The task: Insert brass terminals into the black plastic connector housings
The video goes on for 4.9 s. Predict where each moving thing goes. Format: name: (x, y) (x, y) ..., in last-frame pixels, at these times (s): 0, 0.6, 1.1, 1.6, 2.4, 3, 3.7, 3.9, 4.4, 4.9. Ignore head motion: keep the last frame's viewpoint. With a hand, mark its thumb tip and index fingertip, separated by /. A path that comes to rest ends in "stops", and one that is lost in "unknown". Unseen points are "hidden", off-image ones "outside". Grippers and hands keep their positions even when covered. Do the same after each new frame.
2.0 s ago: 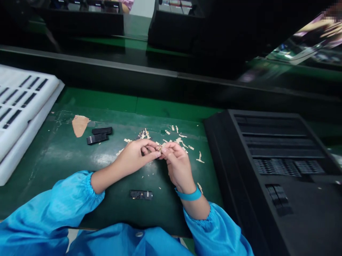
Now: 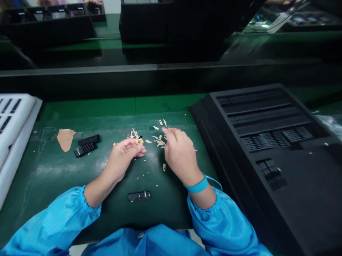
plain black plastic housing: hidden hidden hidden hidden hidden hidden (124, 157) (124, 157) (124, 156) (123, 144)
small black and gold contact strip: (140, 141) (147, 150) (147, 148) (149, 152) (148, 150) (151, 151) (156, 147) (155, 146) (155, 148) (154, 142)
left hand: (145, 145)/(141, 144) (150, 154)/(147, 142) (145, 149)/(146, 150) (145, 155)/(148, 154) (139, 157)/(144, 153) (143, 166)/(154, 165) (139, 198)/(136, 195) (142, 201)/(139, 184) (121, 162)/(118, 157) (124, 149)/(120, 137)
right hand: (168, 141)/(162, 137) (153, 149)/(149, 153) (151, 151)/(147, 151) (154, 152)/(151, 156) (173, 142)/(166, 137) (149, 151)/(151, 159) (157, 147)/(159, 151) (156, 147)/(158, 150) (153, 150)/(157, 146) (153, 148)/(155, 147)

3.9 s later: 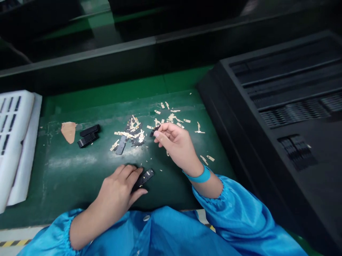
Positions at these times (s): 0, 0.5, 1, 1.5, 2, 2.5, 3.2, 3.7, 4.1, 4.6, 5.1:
plain black plastic housing: (121, 145) (123, 145) (120, 132) (146, 127) (149, 127) (149, 128) (151, 131) stops
left hand: (146, 186)/(143, 171) (123, 151)/(120, 146) (122, 138)/(117, 126) (151, 135)/(152, 138) (153, 136)/(155, 138) (152, 133)/(149, 128) (153, 138)/(156, 129) (154, 138)/(156, 131) stops

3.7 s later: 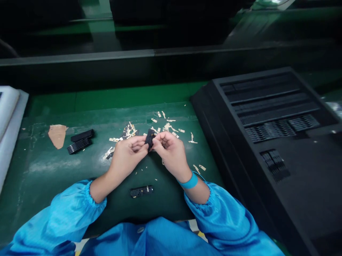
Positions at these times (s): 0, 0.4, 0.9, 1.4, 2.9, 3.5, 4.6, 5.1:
plain black plastic housing: (149, 139) (150, 139) (150, 139) (151, 140) (143, 143) (144, 143) stops
small black and gold contact strip: (153, 137) (153, 136) (153, 137) (154, 137) (148, 144) (147, 143) hidden hidden
left hand: (151, 146)/(153, 139) (150, 147)/(152, 140) (151, 148)/(153, 140) (151, 148)/(152, 141) (147, 144)/(145, 140) (147, 144)/(145, 142) (147, 149)/(147, 146) (148, 147)/(146, 145)
right hand: (153, 140)/(155, 143) (153, 140)/(155, 143) (153, 141)/(155, 144) (154, 141)/(156, 144) (152, 147)/(146, 147) (153, 147)/(146, 148) (155, 147)/(150, 150) (154, 145)/(151, 143)

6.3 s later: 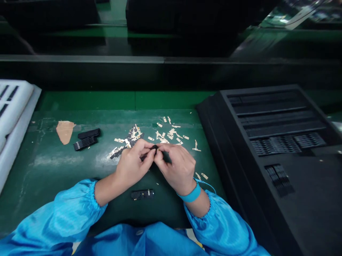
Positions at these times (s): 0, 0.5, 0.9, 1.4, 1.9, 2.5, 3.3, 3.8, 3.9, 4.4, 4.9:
left hand: (153, 151)/(154, 150) (152, 152)/(152, 151) (152, 153)/(153, 151) (151, 151)/(153, 146) (152, 148)/(153, 140) (154, 147)/(152, 142) (151, 140)/(149, 139) (151, 140)/(146, 137) (152, 142)/(147, 137) (154, 144)/(147, 140) (156, 145)/(148, 143)
right hand: (161, 149)/(158, 152) (159, 150)/(157, 153) (161, 151)/(159, 153) (160, 149)/(157, 150) (156, 151)/(154, 143) (155, 152)/(155, 140) (155, 149)/(157, 149) (159, 147)/(157, 144) (160, 149)/(155, 143) (161, 145)/(152, 141) (161, 147)/(152, 141)

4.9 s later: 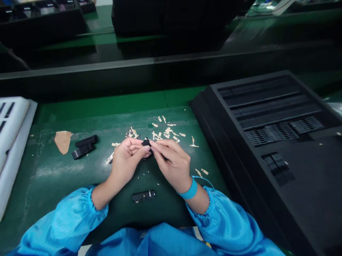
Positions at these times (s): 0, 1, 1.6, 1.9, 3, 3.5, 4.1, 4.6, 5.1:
plain black plastic housing: (148, 146) (147, 145) (147, 146) (152, 150) (150, 151) (151, 151) (151, 150) (151, 150) (136, 166)
left hand: (151, 147)/(144, 145) (147, 144)/(146, 135) (149, 151)/(153, 149) (148, 155)/(153, 146) (149, 153)/(153, 157) (149, 154)/(154, 150) (152, 153)/(156, 148) (151, 154)/(158, 156) (140, 169)/(137, 164)
right hand: (157, 148)/(147, 143) (149, 152)/(147, 140) (153, 149)/(150, 150) (156, 151)/(154, 155) (151, 146)/(149, 143) (152, 149)/(150, 145) (155, 147)/(152, 145) (150, 148)/(153, 147) (145, 174)/(149, 172)

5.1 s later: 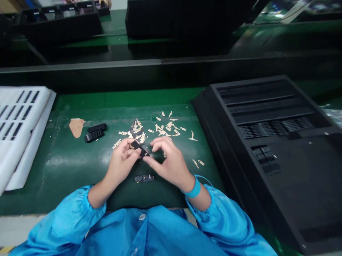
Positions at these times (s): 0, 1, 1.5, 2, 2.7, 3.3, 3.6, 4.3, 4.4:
plain black plastic housing: (140, 149) (143, 158) (141, 155) (139, 151) (149, 145) (160, 139) (160, 140) stops
small black and gold contact strip: hidden hidden hidden (135, 148) (140, 141) (145, 134) (145, 136) (149, 138) (149, 138)
left hand: (144, 151)/(141, 148) (125, 149)/(124, 148) (125, 147)/(126, 144) (134, 146)/(131, 147) (148, 140)/(144, 138) (147, 136)/(146, 136) (147, 138)/(149, 138) (146, 141)/(149, 143) (147, 140)/(149, 141)
right hand: (147, 156)/(151, 153) (136, 157)/(140, 161) unknown

